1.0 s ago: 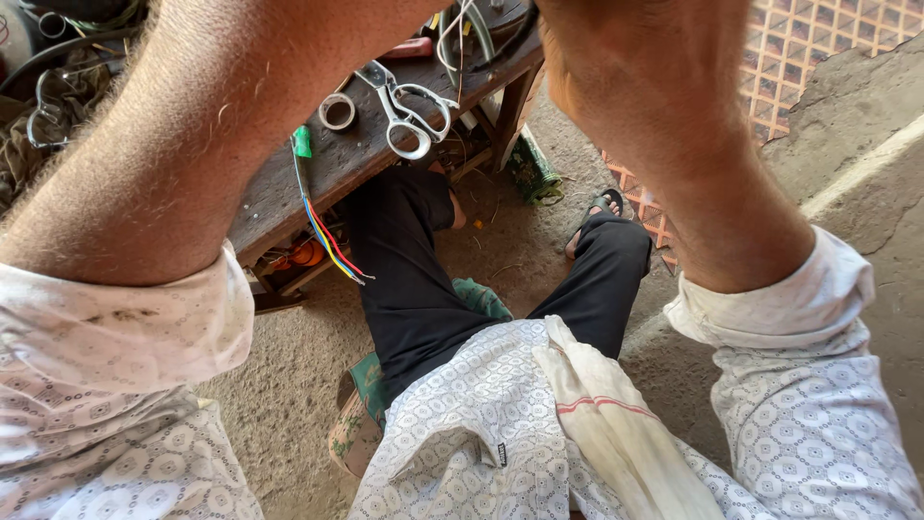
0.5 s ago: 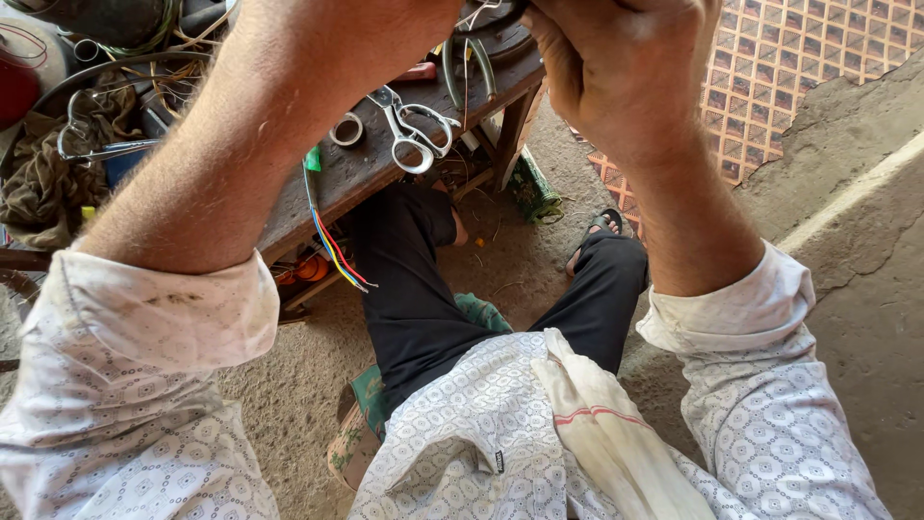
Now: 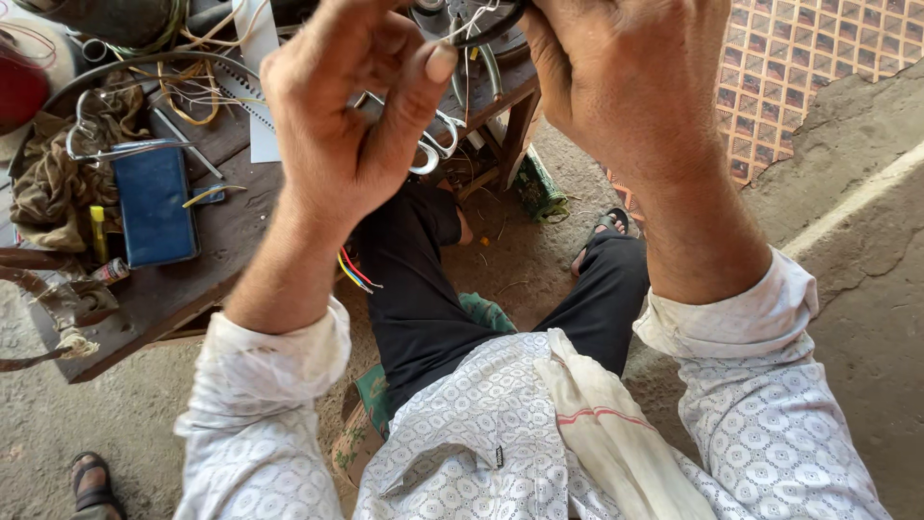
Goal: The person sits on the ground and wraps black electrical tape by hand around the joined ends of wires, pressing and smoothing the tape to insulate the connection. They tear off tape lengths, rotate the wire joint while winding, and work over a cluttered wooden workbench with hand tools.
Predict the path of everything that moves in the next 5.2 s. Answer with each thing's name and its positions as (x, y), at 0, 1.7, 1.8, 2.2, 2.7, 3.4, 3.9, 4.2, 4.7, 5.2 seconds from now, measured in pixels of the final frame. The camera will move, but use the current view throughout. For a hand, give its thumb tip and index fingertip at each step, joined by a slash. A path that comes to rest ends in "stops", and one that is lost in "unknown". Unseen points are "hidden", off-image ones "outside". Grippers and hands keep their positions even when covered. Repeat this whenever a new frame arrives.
black round motor part with white wires: (468, 19) (476, 19) (470, 23) (459, 33) outside outside outside outside outside hidden
left hand: (454, 50)/(423, 20) (464, 54)/outside (460, 59)/outside (457, 72)/(433, 10) (457, 36)/outside outside outside outside outside outside
right hand: (554, 22)/outside (535, 49)/(500, 11) (540, 60)/(512, 19) (542, 85)/(511, 44) (540, 38)/(499, 9) outside outside outside outside outside

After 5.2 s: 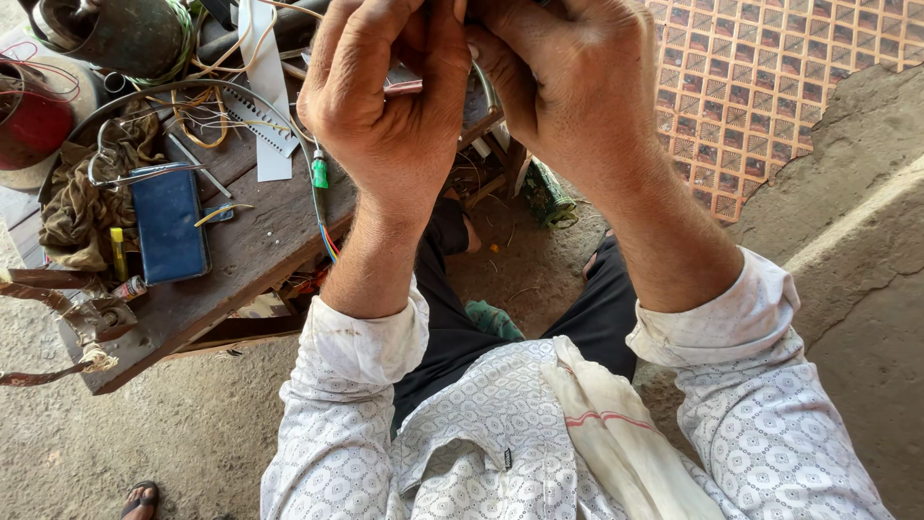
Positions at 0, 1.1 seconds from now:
left hand: (447, 2)/outside (484, 23)/(471, 48)

